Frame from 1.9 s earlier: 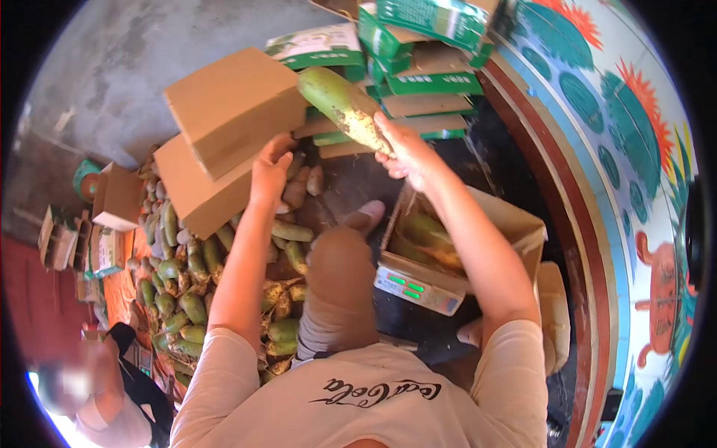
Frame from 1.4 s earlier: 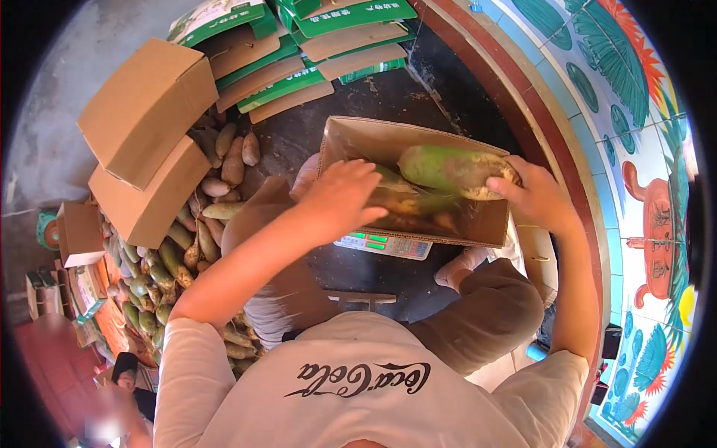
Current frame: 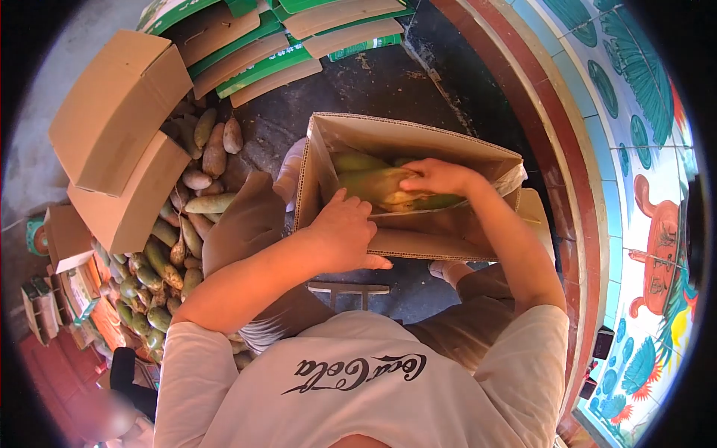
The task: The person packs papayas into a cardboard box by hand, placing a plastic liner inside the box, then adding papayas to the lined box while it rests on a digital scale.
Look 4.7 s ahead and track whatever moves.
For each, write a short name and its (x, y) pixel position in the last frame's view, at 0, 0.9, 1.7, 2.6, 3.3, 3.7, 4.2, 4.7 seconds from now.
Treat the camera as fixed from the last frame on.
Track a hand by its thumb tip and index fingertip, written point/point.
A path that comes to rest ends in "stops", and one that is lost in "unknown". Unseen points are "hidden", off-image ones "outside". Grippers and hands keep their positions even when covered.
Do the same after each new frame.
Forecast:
large green papaya: (383, 183) (402, 164) (405, 172) stops
brown cardboard box: (409, 188) (408, 182) (410, 175) stops
left hand: (384, 267)/(359, 234) (385, 261)/(365, 227) (375, 244)/(366, 205) (252, 150)/(263, 153) (253, 178)/(250, 157) (253, 179)/(257, 160) (318, 155)/(305, 128) (315, 172)/(311, 150)
right hand: (403, 192)/(403, 176) (425, 173)/(414, 148) (429, 180)/(436, 169) (550, 222)/(538, 232) (538, 246)/(531, 249) (548, 237)/(544, 234) (397, 166)/(402, 151) (332, 124)/(338, 127)

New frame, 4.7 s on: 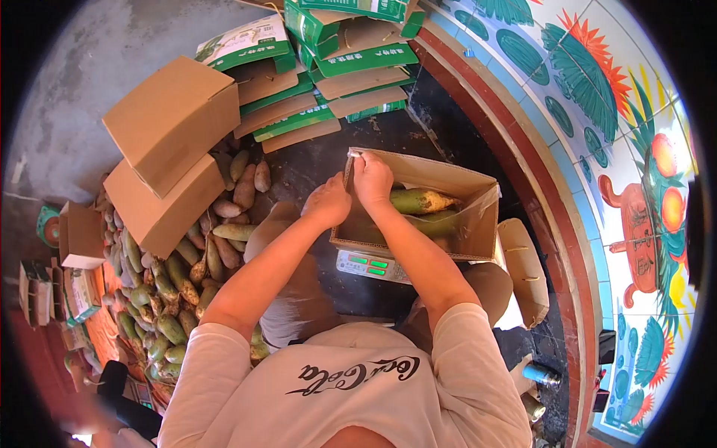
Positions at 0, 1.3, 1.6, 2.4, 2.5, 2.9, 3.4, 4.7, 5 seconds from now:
clear plastic liner bag: (420, 215) (406, 210) (406, 210) (410, 219) (408, 218) (418, 216) (413, 206) (411, 208) (401, 206)
left hand: (344, 192)/(341, 178) (486, 195)/(482, 190) (484, 182)/(478, 190) (378, 181)/(366, 165) (378, 190)/(365, 183) (386, 171)/(386, 183) (400, 113)/(392, 134) (384, 164)/(388, 173) (379, 160)/(377, 164)
right hand: (359, 158)/(362, 162) (489, 208)/(495, 207) (487, 214)/(489, 213) (463, 188)/(460, 190) (468, 187)/(465, 188) (468, 194)/(464, 200) (471, 200)/(465, 207) (446, 198)/(446, 196) (418, 213)/(419, 209)

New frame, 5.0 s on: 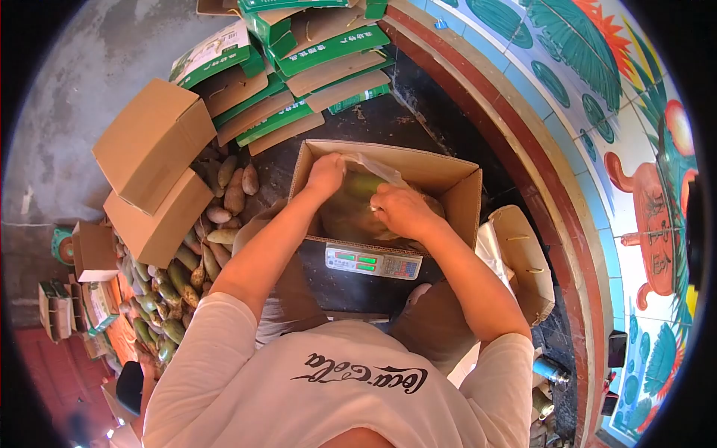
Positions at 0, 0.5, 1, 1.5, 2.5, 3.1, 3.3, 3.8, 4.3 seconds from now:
clear plastic liner bag: (367, 204) (368, 204) (376, 211) (379, 214) (386, 214) (383, 213) (386, 213) stops
left hand: (342, 157)/(342, 160) (356, 171)/(362, 175) (380, 202)/(384, 206) (381, 189)/(382, 204) (377, 200)/(379, 197) (377, 196)/(374, 192) (375, 198)/(369, 195) (361, 204)/(358, 201) (382, 194)/(378, 198)
right hand: (380, 212)/(381, 208) (370, 207)/(370, 208) (376, 192)/(377, 191) (395, 192)/(396, 189) (395, 184)/(389, 180) (387, 187)/(389, 183) (403, 197)/(406, 198) (426, 201)/(426, 202) (419, 204)/(427, 205)

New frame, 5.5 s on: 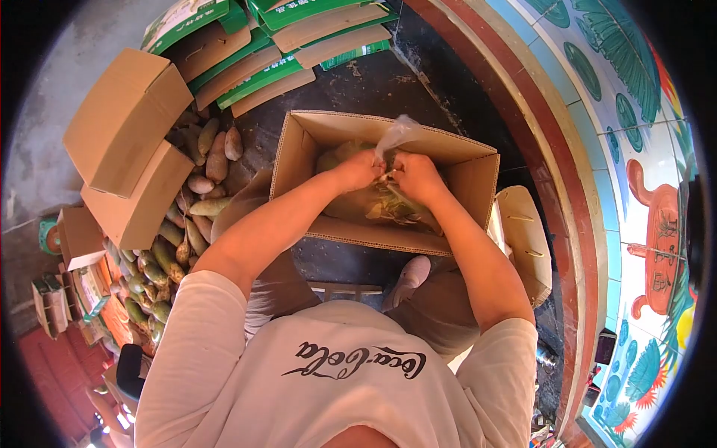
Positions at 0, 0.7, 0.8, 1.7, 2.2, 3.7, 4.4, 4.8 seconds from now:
large green papaya: (386, 167) (386, 167) (386, 167) (386, 167) (378, 173) (509, 440) (430, 413) hidden
brown cardboard box: (384, 183) (384, 183) (384, 183) (381, 185) (380, 180) (493, 431) (417, 412) (425, 403)
clear plastic liner bag: (384, 190) (385, 190) (385, 190) (381, 194) (377, 193) (490, 435) (418, 406) (428, 407)
left hand: (382, 172)/(381, 171) (383, 179)/(391, 165) (385, 175)/(391, 163) (330, 132)/(327, 118) (326, 246)/(316, 227) (452, 436)/(460, 444) (475, 385)/(488, 387) (468, 283)/(480, 277)
right hand: (395, 175)/(398, 171) (388, 176)/(384, 169) (388, 177)/(385, 171) (423, 141)/(429, 138) (427, 139)/(431, 120) (533, 442)/(538, 443) (434, 434)/(436, 437) (485, 358)/(488, 361)

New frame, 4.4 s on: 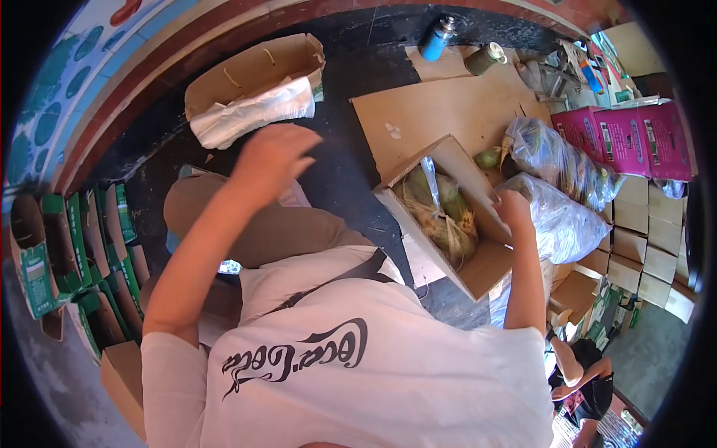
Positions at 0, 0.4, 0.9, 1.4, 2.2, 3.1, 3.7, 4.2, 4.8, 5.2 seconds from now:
brown cardboard box: (448, 218) (421, 209) (445, 188) (467, 225) (511, 285) hidden hidden hidden hidden hidden
brown cardboard box: (124, 386) (124, 386) (124, 386) (124, 386) (124, 386) (124, 386) (131, 394) (138, 394) (131, 413) (129, 403)
left hand: (307, 162)/(315, 139) (124, 221)/(123, 209) (119, 263)/(117, 255) (125, 253)/(123, 245) (118, 257)/(117, 249) (135, 359)/(131, 358) (138, 389)/(127, 395) (110, 353)/(105, 349) (118, 423)/(118, 429) outside
right hand: (493, 203)/(500, 200) (367, 118)/(382, 113) (385, 188)/(391, 176) (414, 233)/(423, 213) (458, 279)/(464, 272) (251, 102)/(249, 97) (117, 224)/(115, 221) (137, 249)/(131, 245) (129, 249)/(122, 247) (127, 268)/(123, 264)

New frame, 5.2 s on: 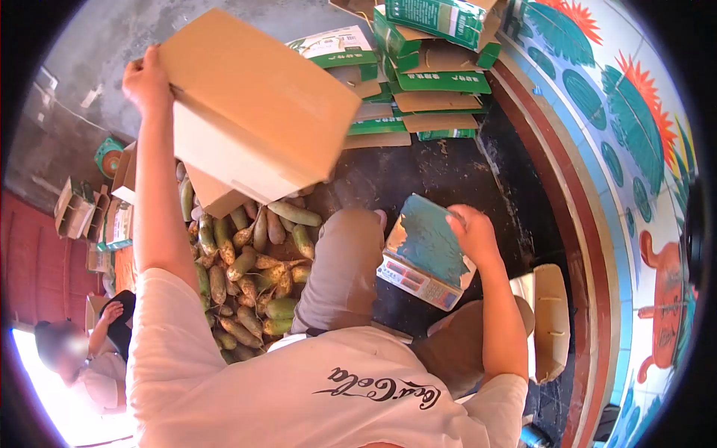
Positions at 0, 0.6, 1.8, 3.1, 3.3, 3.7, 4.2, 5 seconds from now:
brown cardboard box: (258, 106) (435, 180) (484, 223) (522, 243) (527, 245) (550, 260) stops
clear plastic liner bag: hidden hidden hidden (527, 310) (525, 311) (536, 317) (563, 331) (599, 277)
left hand: (155, 45)/(156, 59) (481, 144)/(473, 142) (456, 258)/(462, 252) (474, 269)/(489, 254) (478, 267)/(491, 254) (503, 268)/(514, 256) (577, 308)/(585, 303) (613, 235)/(613, 244)
right hand: (452, 219)/(454, 209) (512, 211)/(498, 205) (530, 256)/(534, 250) (527, 322)/(532, 321) (529, 322)/(533, 323) (558, 323)/(558, 325) (584, 316)/(583, 316) (532, 318)/(537, 318)

